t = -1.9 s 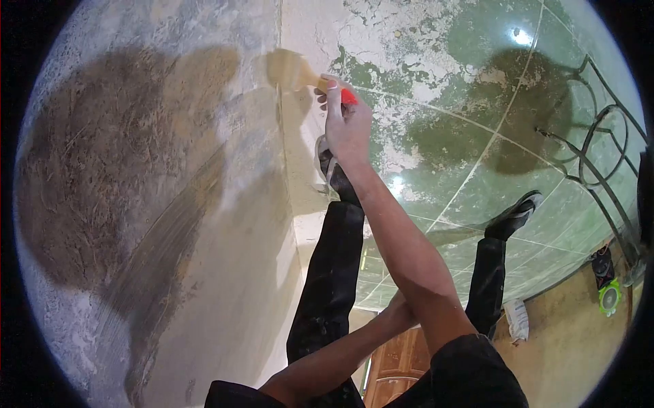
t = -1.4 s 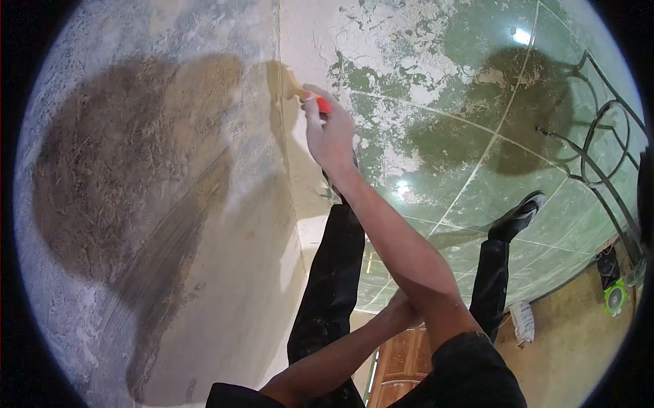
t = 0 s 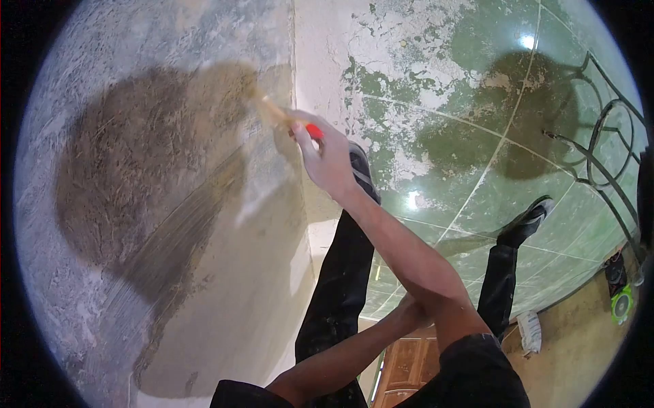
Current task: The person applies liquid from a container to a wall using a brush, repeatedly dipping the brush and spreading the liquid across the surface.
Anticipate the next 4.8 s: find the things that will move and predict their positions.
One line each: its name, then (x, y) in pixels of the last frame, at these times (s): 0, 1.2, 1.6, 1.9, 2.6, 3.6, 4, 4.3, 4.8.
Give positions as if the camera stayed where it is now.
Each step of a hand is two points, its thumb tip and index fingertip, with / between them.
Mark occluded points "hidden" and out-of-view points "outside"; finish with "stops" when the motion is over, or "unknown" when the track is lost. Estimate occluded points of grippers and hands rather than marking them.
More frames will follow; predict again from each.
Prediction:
wooden paintbrush with red handle tip: (276, 112) (296, 126) (250, 165) (305, 127) (321, 125) hidden hidden hidden hidden
left hand: (442, 311)/(445, 299) (432, 318)/(438, 306) (445, 317)/(452, 309) (442, 327)/(449, 308) (444, 319)/(452, 304) unknown
right hand: (299, 124)/(294, 114) (318, 127)/(311, 124) (294, 162)/(275, 159) (315, 133)/(309, 128) (340, 126)/(333, 124) unknown

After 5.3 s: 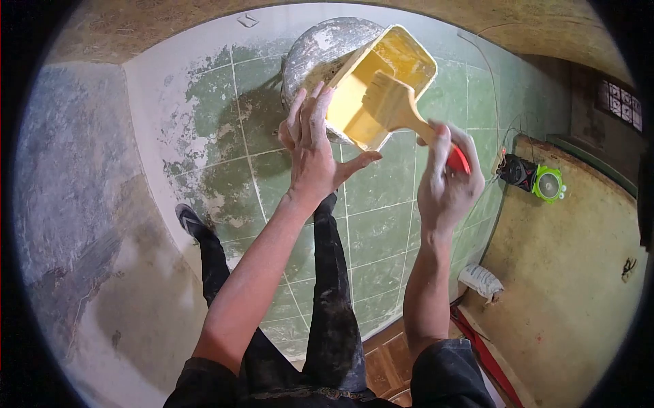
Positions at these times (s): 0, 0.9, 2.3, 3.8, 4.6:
wooden paintbrush with red handle tip: (410, 115) (425, 128) (450, 134) (138, 167) (140, 161)
left hand: (383, 159)/(328, 90) (379, 161)/(325, 92) (378, 162)/(324, 94) (217, 247)/(224, 246) (223, 243)/(220, 237)
right hand: (438, 131)/(435, 126) (430, 171)/(438, 159) (476, 188)/(465, 160) (142, 165)/(143, 165) (143, 160)/(145, 160)

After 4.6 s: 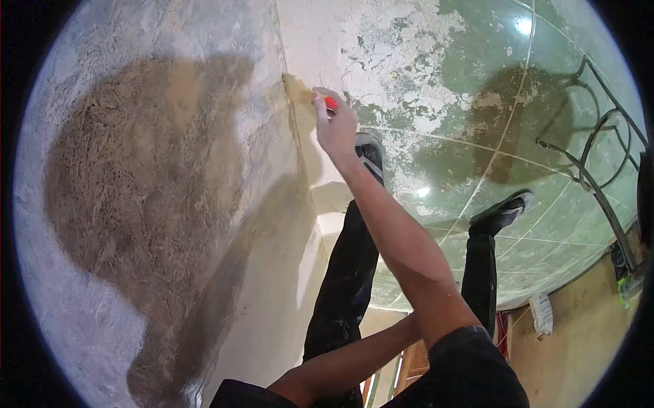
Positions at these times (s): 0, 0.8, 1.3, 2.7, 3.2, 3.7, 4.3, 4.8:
wooden paintbrush with red handle tip: (306, 95) (322, 102) (287, 117) (292, 112) (271, 146) (259, 248) (294, 225) (510, 324)
left hand: (455, 297)/(450, 285) (439, 283)/(451, 282) (458, 295)/(461, 282) (453, 293)/(460, 282) (450, 295)/(456, 285) (457, 303)/(460, 289) (447, 286)/(450, 272) (468, 343)/(466, 338)
right hand: (319, 96)/(318, 93) (338, 103)/(333, 101) (304, 120)/(298, 118) (311, 115)/(305, 109) (304, 154)/(295, 147) (294, 243)/(282, 232) (327, 227)/(317, 218) (538, 326)/(523, 329)

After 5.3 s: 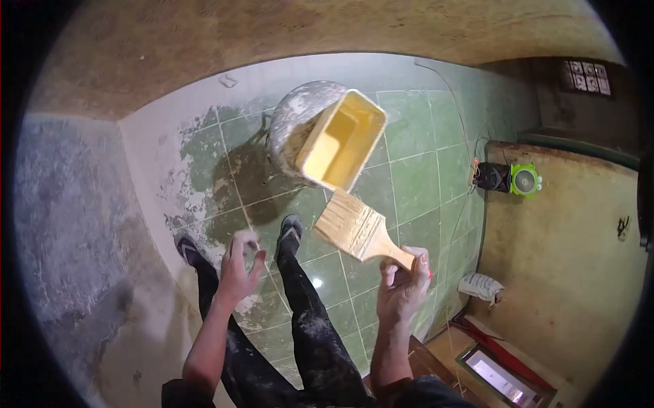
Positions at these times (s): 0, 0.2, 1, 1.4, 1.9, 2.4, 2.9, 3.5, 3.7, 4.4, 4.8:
wooden paintbrush with red handle tip: (376, 241) (402, 197) (346, 147) (365, 152) (341, 156) (360, 165) (363, 180) (383, 185) (338, 213) (144, 211) (138, 211)
left hand: (265, 255)/(258, 243) (315, 210)/(295, 178) (333, 187)/(310, 148) stops
right hand: (429, 254)/(407, 250) (442, 214)/(428, 210) (356, 144)/(358, 144) (383, 160)/(383, 156) (352, 155)/(354, 156) (376, 182)/(377, 173) (376, 210)/(379, 196) (412, 222)/(396, 204) (380, 242)/(351, 222) (149, 209)/(150, 212) (141, 208)/(143, 209)

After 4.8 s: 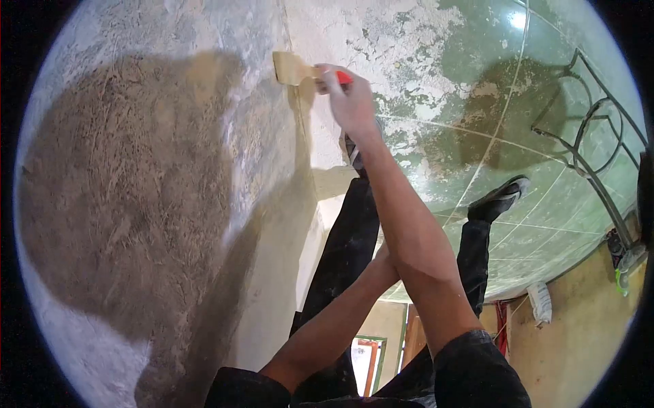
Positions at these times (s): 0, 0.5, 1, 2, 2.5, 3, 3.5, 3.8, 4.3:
wooden paintbrush with red handle tip: (307, 71) (323, 55) (328, 42) (290, 65) (314, 60) (269, 96) (263, 162) (319, 113) (304, 145)
left hand: (421, 263)/(424, 245) (450, 283)/(454, 272) (465, 289)/(469, 280) (460, 277)/(463, 266) (460, 271)/(460, 259) (456, 278)/(457, 267) (452, 279)/(455, 268) (451, 271)/(456, 258) (449, 279)/(453, 266)
right hand: (325, 69)/(322, 70) (343, 50)/(332, 56) (342, 44)/(337, 44) (301, 69)/(296, 65) (328, 60)/(322, 62) (308, 85)/(289, 94) (304, 159)/(284, 152) (333, 118)/(329, 111) (323, 151)/(316, 147)

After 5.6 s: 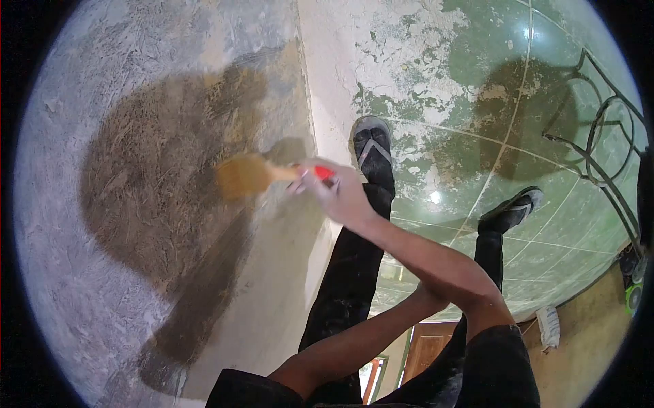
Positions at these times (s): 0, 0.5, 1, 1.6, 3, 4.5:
wooden paintbrush with red handle tip: (270, 173) (262, 233) (330, 141) (321, 139) (299, 180) (271, 216)
left hand: (454, 290)/(457, 276) (455, 303)/(462, 296) (447, 289)/(451, 277) (444, 282)/(450, 271) (454, 293)/(459, 282) (466, 291)/(471, 278)
right hand: (302, 173)/(294, 167) (299, 237)/(283, 221) (341, 145)/(341, 140) (330, 144)/(332, 138) (319, 191)/(311, 179) (310, 226)/(305, 214)

